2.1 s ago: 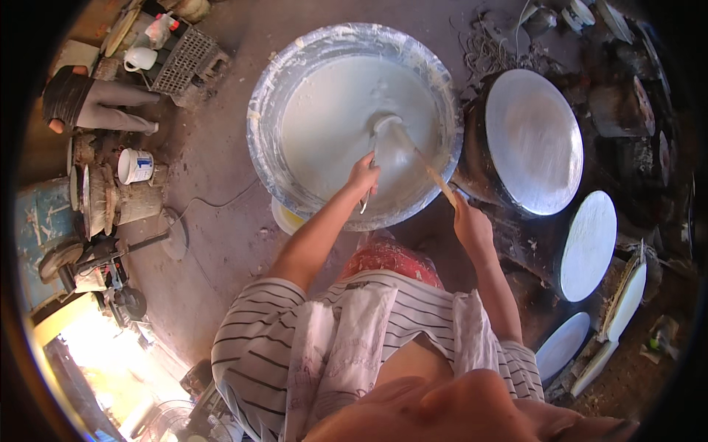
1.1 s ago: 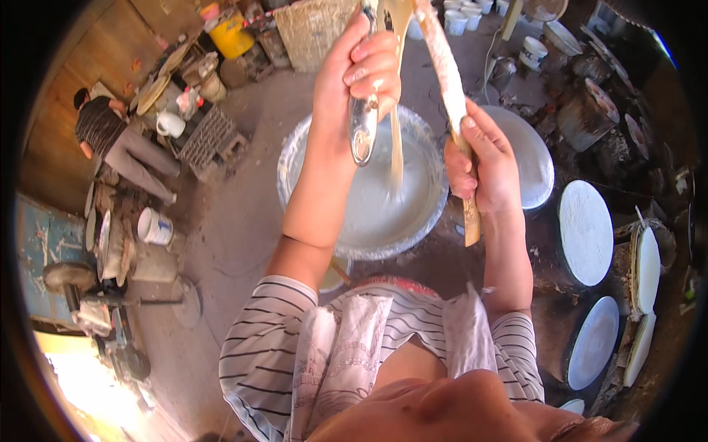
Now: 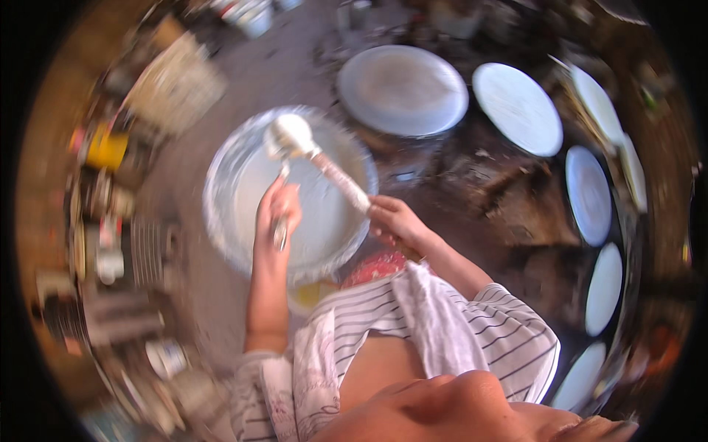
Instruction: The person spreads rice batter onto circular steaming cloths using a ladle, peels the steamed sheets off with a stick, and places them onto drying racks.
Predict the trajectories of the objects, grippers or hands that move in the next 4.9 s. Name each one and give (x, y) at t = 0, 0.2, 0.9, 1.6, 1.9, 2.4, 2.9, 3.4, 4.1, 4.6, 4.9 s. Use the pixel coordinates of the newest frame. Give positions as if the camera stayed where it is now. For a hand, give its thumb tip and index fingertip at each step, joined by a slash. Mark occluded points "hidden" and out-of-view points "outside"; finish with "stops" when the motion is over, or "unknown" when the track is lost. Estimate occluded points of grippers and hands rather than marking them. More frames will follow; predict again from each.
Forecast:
metal ladle: (283, 177) (358, 117) (450, 99) (397, 68) (383, 81) (391, 85) (405, 70) (409, 67) (389, 62) (369, 90) (385, 140)
flat wooden spreading stick: (352, 192) (425, 109) (471, 143) (465, 105) (469, 95) (442, 73) (462, 72) (409, 77) (395, 77) (417, 98) (419, 99)
left hand: (278, 179)/(280, 177) (352, 125)/(364, 119) (449, 116)/(452, 93) (395, 88)/(397, 70) (390, 93)/(383, 80) (386, 97)/(388, 88) (410, 91)/(403, 75) (420, 81)/(403, 67) (414, 76)/(382, 69) (395, 107)/(362, 99) (407, 150)/(377, 143)
right hand: (372, 212)/(360, 204) (434, 147)/(431, 126) (465, 166)/(468, 151) (463, 141)/(464, 128) (467, 129)/(466, 116) (450, 105)/(446, 98) (472, 98)/(466, 89) (440, 98)/(429, 93) (432, 98)/(423, 92) (461, 106)/(449, 101) (455, 101)/(444, 97)

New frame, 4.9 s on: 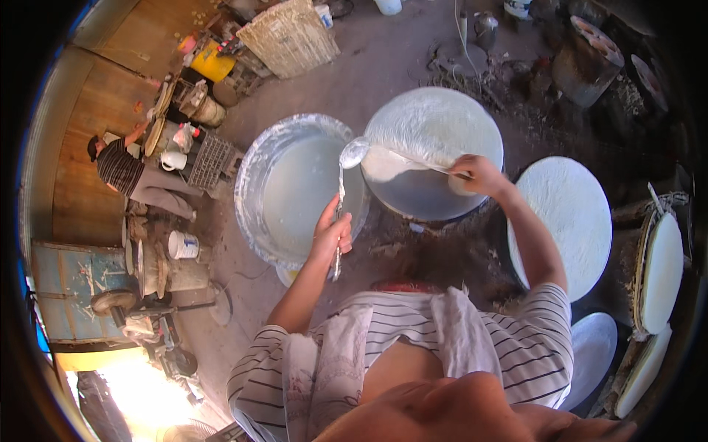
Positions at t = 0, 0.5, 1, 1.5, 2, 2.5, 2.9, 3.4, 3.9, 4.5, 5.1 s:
metal ladle: (341, 197) (377, 208) (285, 186) (258, 201) (328, 194) (394, 186) (404, 187) (382, 223) (342, 142) outside (569, 407)
flat wooden spreading stick: (424, 164) (468, 166) (356, 178) (428, 192) (425, 200) (490, 229) (463, 217) (406, 196) (458, 190) (516, 434) (538, 417)
left hand: (350, 216)/(338, 195) (381, 234)/(375, 207) (278, 209)/(286, 179) (254, 231)/(264, 195) (324, 223)/(333, 188) (376, 199)/(395, 180) (410, 182)/(395, 188) (389, 216)/(377, 230) (339, 133)/(326, 152) (552, 437)/(542, 434) (561, 413)/(570, 404)
right hand: (469, 181)/(456, 171) (494, 220)/(488, 207) (357, 197)/(360, 191) (408, 212)/(417, 205) (427, 232)/(430, 222) (475, 273)/(483, 260) (465, 252)/(469, 242) (403, 243)/(412, 232) (432, 239)/(435, 232) (496, 427)/(505, 430) (522, 412)/(531, 414)

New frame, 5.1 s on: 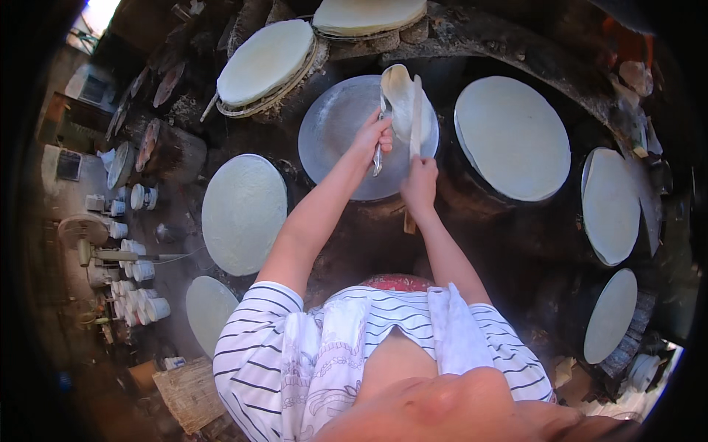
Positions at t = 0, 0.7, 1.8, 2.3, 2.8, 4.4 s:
metal ladle: (383, 116) (314, 137) (307, 178) (310, 207) (323, 211) (291, 236)
flat wooden spreading stick: (415, 149) (382, 136) (393, 119) (372, 131) (397, 148) (414, 191)
left hand: (389, 125)/(384, 114) (321, 146)/(317, 127) (327, 194)/(307, 179) (331, 228)/(310, 210) (345, 242)/(324, 223) (317, 265)/(294, 236)
right hand: (413, 178)/(413, 163) (391, 168)/(387, 153) (429, 145)/(419, 137) (418, 134)/(405, 127) (435, 181)/(424, 169) (421, 219)/(411, 209)

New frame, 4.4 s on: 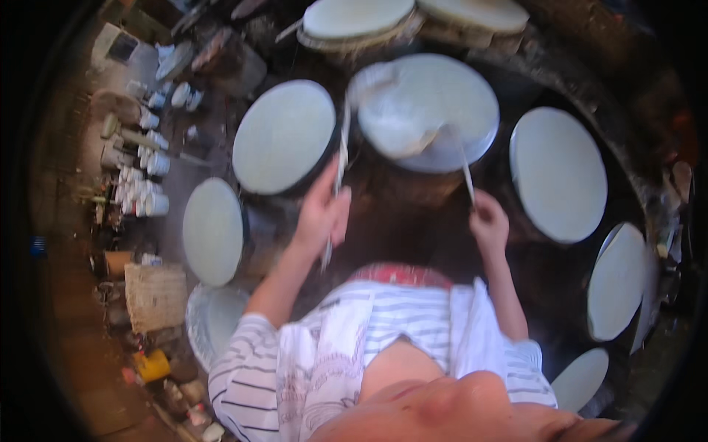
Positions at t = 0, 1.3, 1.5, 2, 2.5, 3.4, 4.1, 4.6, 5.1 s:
metal ladle: (343, 155) (375, 139) (432, 135) (444, 129) (443, 180) (186, 352) hidden hidden hidden
flat wooden spreading stick: (467, 177) (425, 186) (485, 152) (507, 153) (455, 189) (312, 244) (495, 265) (612, 307) (654, 305)
left hand: (355, 192)/(345, 157) (382, 183)/(373, 141) (433, 175)/(424, 135) (440, 127)/(439, 138) (447, 170)/(443, 180) (196, 361)/(196, 363) (421, 437)/(458, 432) unknown
right hand: (461, 205)/(457, 191) (440, 223)/(442, 211) (486, 198)/(487, 187) (508, 200)/(510, 191) (458, 221)/(456, 210) (344, 292)/(346, 276) (475, 322)/(488, 310) (575, 344)/(583, 340) (623, 328)/(626, 333)

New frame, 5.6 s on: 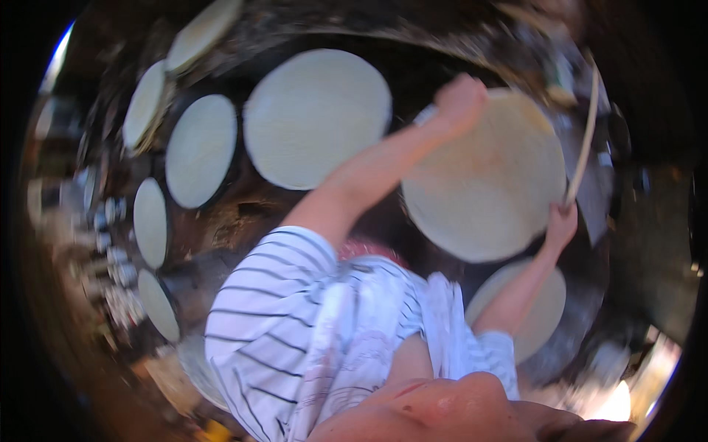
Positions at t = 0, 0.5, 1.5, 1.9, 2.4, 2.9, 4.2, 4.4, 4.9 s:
flat wooden spreading stick: (585, 144) (556, 125) (470, 87) (445, 78) (469, 96) (182, 48) (146, 155) (173, 326) (198, 350)
thin round rice sheet: (485, 175) (397, 113) (318, 119) (317, 119) (310, 202) (225, 156) (194, 156) stops
thin round rice sheet: (316, 118) (316, 118) (316, 119) (316, 120) (325, 205) (214, 162) hidden hidden hidden
left hand: (477, 101)/(475, 99) (306, 48)/(304, 46) (264, 72)/(262, 74) (248, 119)/(247, 115) (222, 233)/(218, 225) (144, 146)/(147, 147) (178, 322)/(175, 325) (214, 346)/(212, 360) (223, 372)/(224, 371)
right hand: (553, 202)/(562, 202) (508, 132)/(521, 139) (435, 140)/(437, 141) (415, 152)/(421, 145) (383, 182)/(400, 187) (209, 98)/(211, 90) (164, 174)/(164, 174) (176, 311)/(169, 310) (196, 342)/(197, 345)

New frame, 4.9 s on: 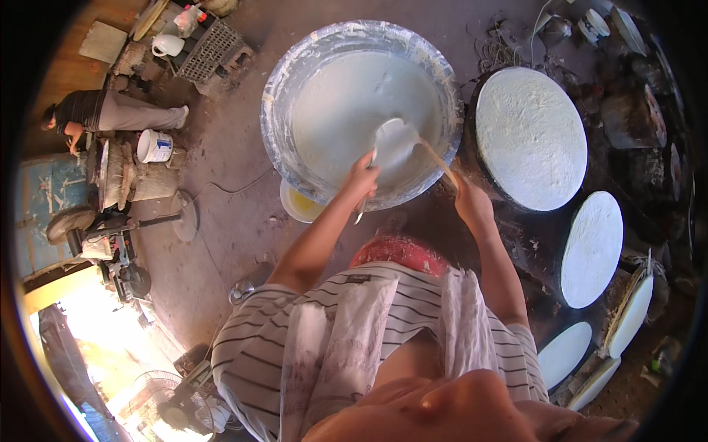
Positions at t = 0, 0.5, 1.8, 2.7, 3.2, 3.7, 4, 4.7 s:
metal ladle: (374, 160) (413, 167) (341, 78) (494, 420) (472, 441) (480, 435) (491, 433) (512, 419)
flat wooden spreading stick: (441, 167) (427, 198) (476, 173) outside (434, 438) (446, 441) outside outside
left hand: (375, 172)/(373, 155) (413, 161)/(410, 159) (308, 97)/(314, 102) (487, 440)/outside outside (481, 436)/outside (490, 433)/(488, 439) (512, 430)/(511, 431)
right hand: (458, 195)/(450, 178) (434, 217)/(434, 198) (460, 247)/(459, 213) outside (428, 432)/(431, 434) (440, 430)/(442, 436) (447, 435)/(450, 439) (461, 435)/(464, 438)

